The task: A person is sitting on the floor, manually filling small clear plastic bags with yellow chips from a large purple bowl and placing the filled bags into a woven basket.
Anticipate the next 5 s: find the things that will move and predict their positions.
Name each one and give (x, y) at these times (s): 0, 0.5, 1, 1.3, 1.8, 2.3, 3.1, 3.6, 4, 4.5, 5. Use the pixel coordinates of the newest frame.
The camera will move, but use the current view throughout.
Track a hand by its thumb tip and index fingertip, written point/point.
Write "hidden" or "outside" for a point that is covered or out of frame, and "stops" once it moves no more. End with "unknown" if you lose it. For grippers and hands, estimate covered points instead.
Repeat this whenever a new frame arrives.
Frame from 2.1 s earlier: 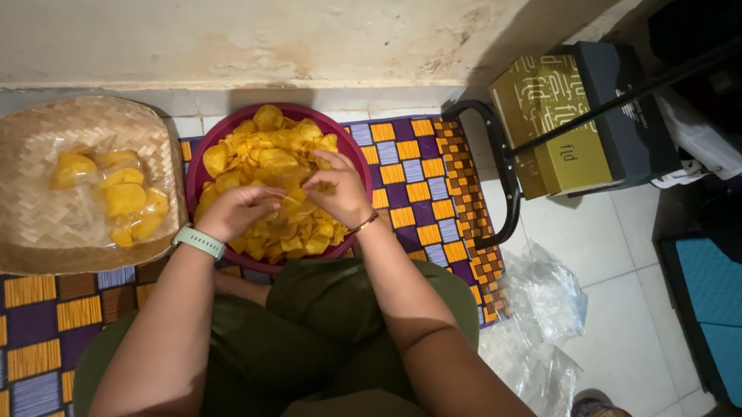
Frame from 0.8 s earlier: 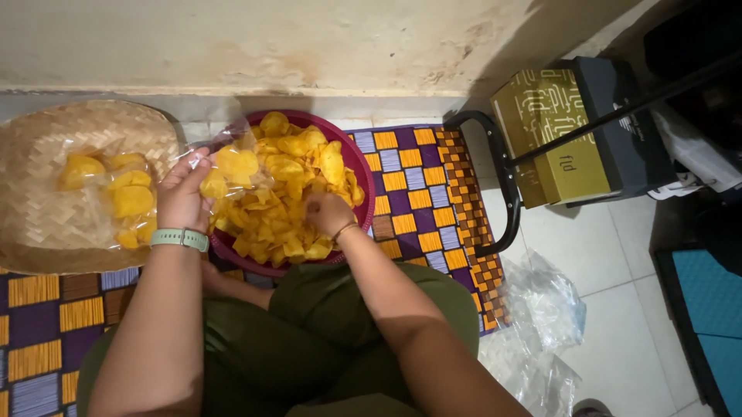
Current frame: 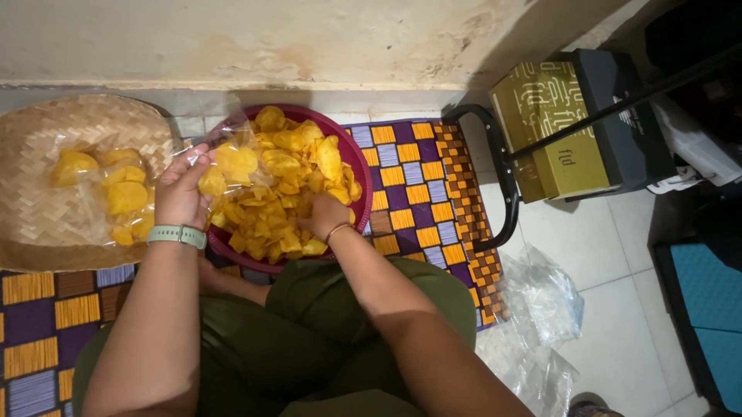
clear plastic bag of chips: (228, 163) (235, 165) (222, 163) (222, 162) (225, 163) (270, 199) (282, 214) (267, 194) (278, 205) (287, 216) (290, 218)
small yellow chip: hidden hidden hidden hidden (316, 175) (304, 167) (289, 193) hidden hidden hidden hidden
left hand: (199, 160)/(195, 149) (203, 161)/(199, 150) (192, 156)/(187, 145) (192, 155)/(187, 146) (196, 157)/(191, 146) (263, 193)/(270, 177) (279, 210)/(284, 194) (257, 183)/(256, 169) (258, 177)/(270, 168) (252, 185)/(261, 172) (237, 179)/(254, 187)
right hand: (295, 224)/(308, 214) (318, 195)/(320, 188) (299, 207)/(301, 198) (297, 215)/(292, 191) (314, 191)/(312, 178) (314, 167)/(316, 156) (299, 191)/(299, 185) (321, 160)/(324, 149) (305, 173)/(297, 166) (324, 179)/(316, 169) (329, 179)/(318, 182)

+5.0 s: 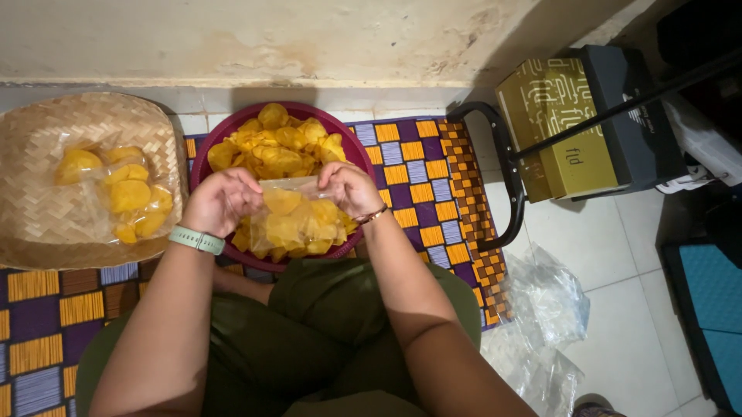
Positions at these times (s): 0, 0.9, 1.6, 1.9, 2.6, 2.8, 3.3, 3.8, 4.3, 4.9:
clear plastic bag of chips: (292, 215) (94, 173) (119, 176) stops
clear plastic bag: hidden hidden hidden hidden hidden hidden (521, 308) (530, 303) (448, 208) (309, 169)
left hand: (240, 176)/(257, 184) (65, 203)/(62, 187) (262, 208)/(263, 197) (276, 213)/(266, 193) (284, 210)/(278, 189) (287, 210)/(277, 184) (286, 208)/(276, 186) (285, 205)/(276, 185) (318, 193)/(311, 174) (300, 186)/(301, 166)
right hand: (332, 176)/(321, 180) (346, 167)/(346, 148) (459, 175)/(467, 164) (445, 205)/(448, 198) (478, 304)/(477, 294) (484, 304)/(491, 289) (498, 313)/(506, 308) (513, 324)/(520, 319) (456, 198)/(467, 177) (328, 182)/(341, 168)

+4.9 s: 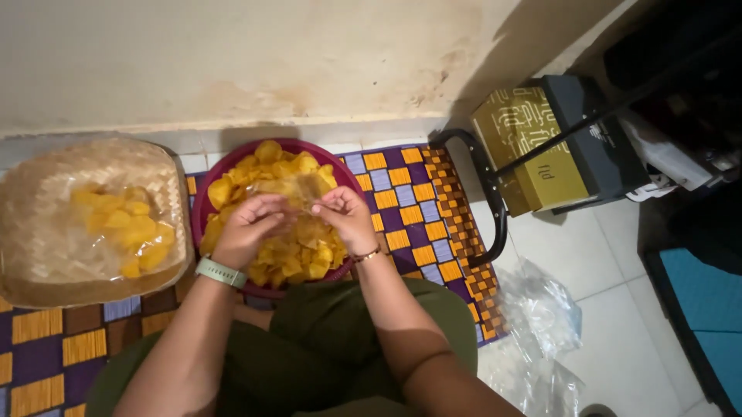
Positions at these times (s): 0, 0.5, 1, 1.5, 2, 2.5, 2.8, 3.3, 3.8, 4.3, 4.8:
clear plastic bag: (292, 197) (268, 185) (254, 185) (248, 187) (287, 198) (284, 204) (300, 219) (303, 235) (303, 243) (291, 231) (266, 226)
left hand: (283, 213)/(284, 194) (237, 196)/(257, 187) (282, 220)/(275, 203) (275, 210)/(277, 207) (275, 221)/(287, 228) (285, 225)/(294, 208) (274, 217)/(287, 221) (302, 231)/(268, 204) (297, 239)/(274, 232) (281, 247)/(280, 224) (255, 228)/(244, 214)
right hand: (311, 208)/(322, 195) (300, 211)/(302, 209) (285, 218)/(290, 209) (295, 213)/(290, 212) (327, 199)/(332, 178) (300, 214)/(303, 205) (332, 195)/(329, 197) (318, 206)/(319, 206) (319, 210)/(320, 209) (317, 211)/(313, 213) (321, 224)/(322, 219)

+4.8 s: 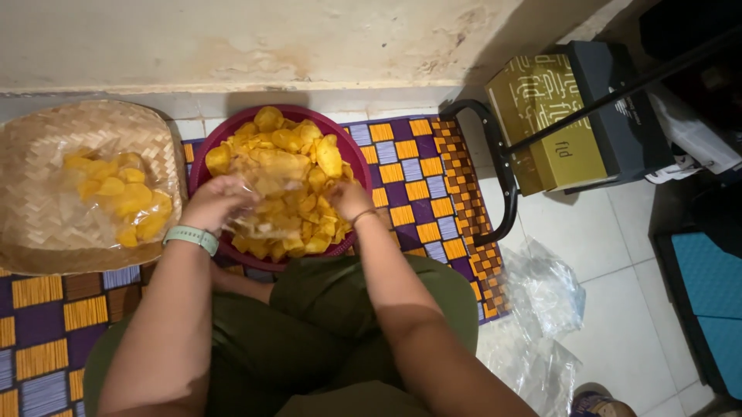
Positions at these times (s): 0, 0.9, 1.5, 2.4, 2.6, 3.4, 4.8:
clear plastic bag: (269, 199) (253, 177) (250, 178) (250, 178) (249, 178) (253, 189) (290, 223)
left hand: (257, 201)/(246, 186) (242, 187)/(225, 173) (242, 188)/(226, 174) (241, 188)/(225, 174) (242, 188)/(225, 174) (243, 198)/(230, 179) (286, 226)/(289, 204)
right hand: (326, 199)/(327, 194) (292, 218)/(299, 204) (305, 224)/(314, 219) (299, 220)/(307, 214) (292, 264)/(297, 258) (313, 214)/(314, 212) (310, 205)/(311, 198)

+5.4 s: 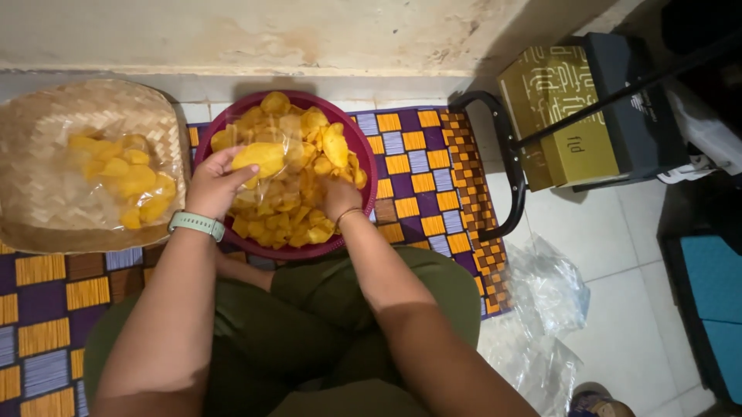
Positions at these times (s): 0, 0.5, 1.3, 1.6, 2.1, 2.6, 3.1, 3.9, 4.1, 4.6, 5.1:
clear plastic bag: (264, 162) (263, 160) (266, 162) (284, 182) (292, 193) (281, 170) (287, 192) (281, 202) (279, 200) (267, 187) (114, 155)
large oval yellow chip: (259, 159) (257, 158) (260, 162) (283, 180) hidden hidden hidden hidden hidden hidden hidden
small yellow chip: hidden hidden (329, 155) (314, 153) (298, 182) hidden hidden hidden hidden hidden hidden
left hand: (254, 170)/(242, 149) (253, 168)/(241, 146) (256, 173)/(246, 150) (282, 193)/(280, 167) (285, 199)/(289, 173) (270, 184)/(267, 154) (270, 172)/(280, 158) (246, 176)/(254, 168) (236, 174)/(242, 172) (243, 163)/(230, 147) (97, 168)/(94, 155)
right hand: (313, 204)/(319, 183) (319, 194)/(318, 190) (338, 161)/(337, 158) (328, 155)/(327, 153) (306, 181)/(308, 175) (316, 158)/(320, 133) (313, 161)/(303, 154) (323, 170)/(318, 162) (322, 170)/(319, 167) (309, 175)/(316, 166) (323, 168)/(321, 152)

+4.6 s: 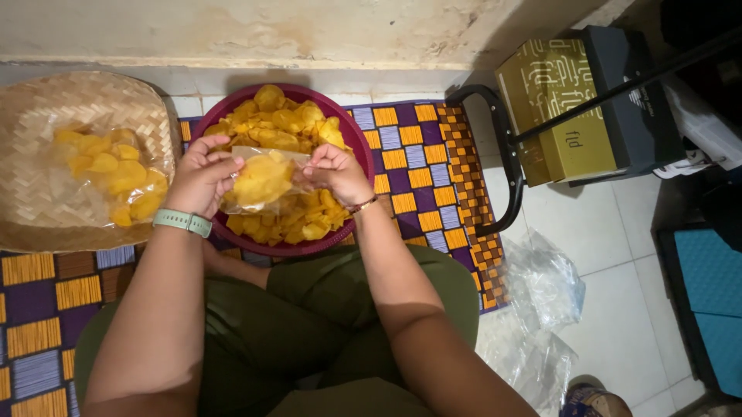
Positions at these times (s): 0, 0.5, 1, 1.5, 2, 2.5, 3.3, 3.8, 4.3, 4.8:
clear plastic bag: (263, 181) (105, 147) (87, 186) stops
clear plastic bag: hidden hidden hidden hidden hidden hidden (543, 280) (343, 141) (316, 156) (308, 168)
left hand: (238, 156)/(226, 140) (88, 160)/(84, 147) (124, 160)/(84, 145) (257, 169)/(250, 159) (237, 158)/(235, 151) (234, 154)/(234, 146) (236, 152)/(235, 145) (289, 164)/(286, 141) (299, 177)/(284, 140) (302, 192)/(304, 174)
right hand: (306, 168)/(313, 159) (321, 162)/(318, 146) (372, 167)/(369, 154) (468, 326)/(488, 320) (488, 336)/(490, 326) (508, 350)/(520, 342) (537, 292)/(537, 290) (390, 136)/(393, 127) (350, 155)/(356, 152) (295, 184)/(298, 165)

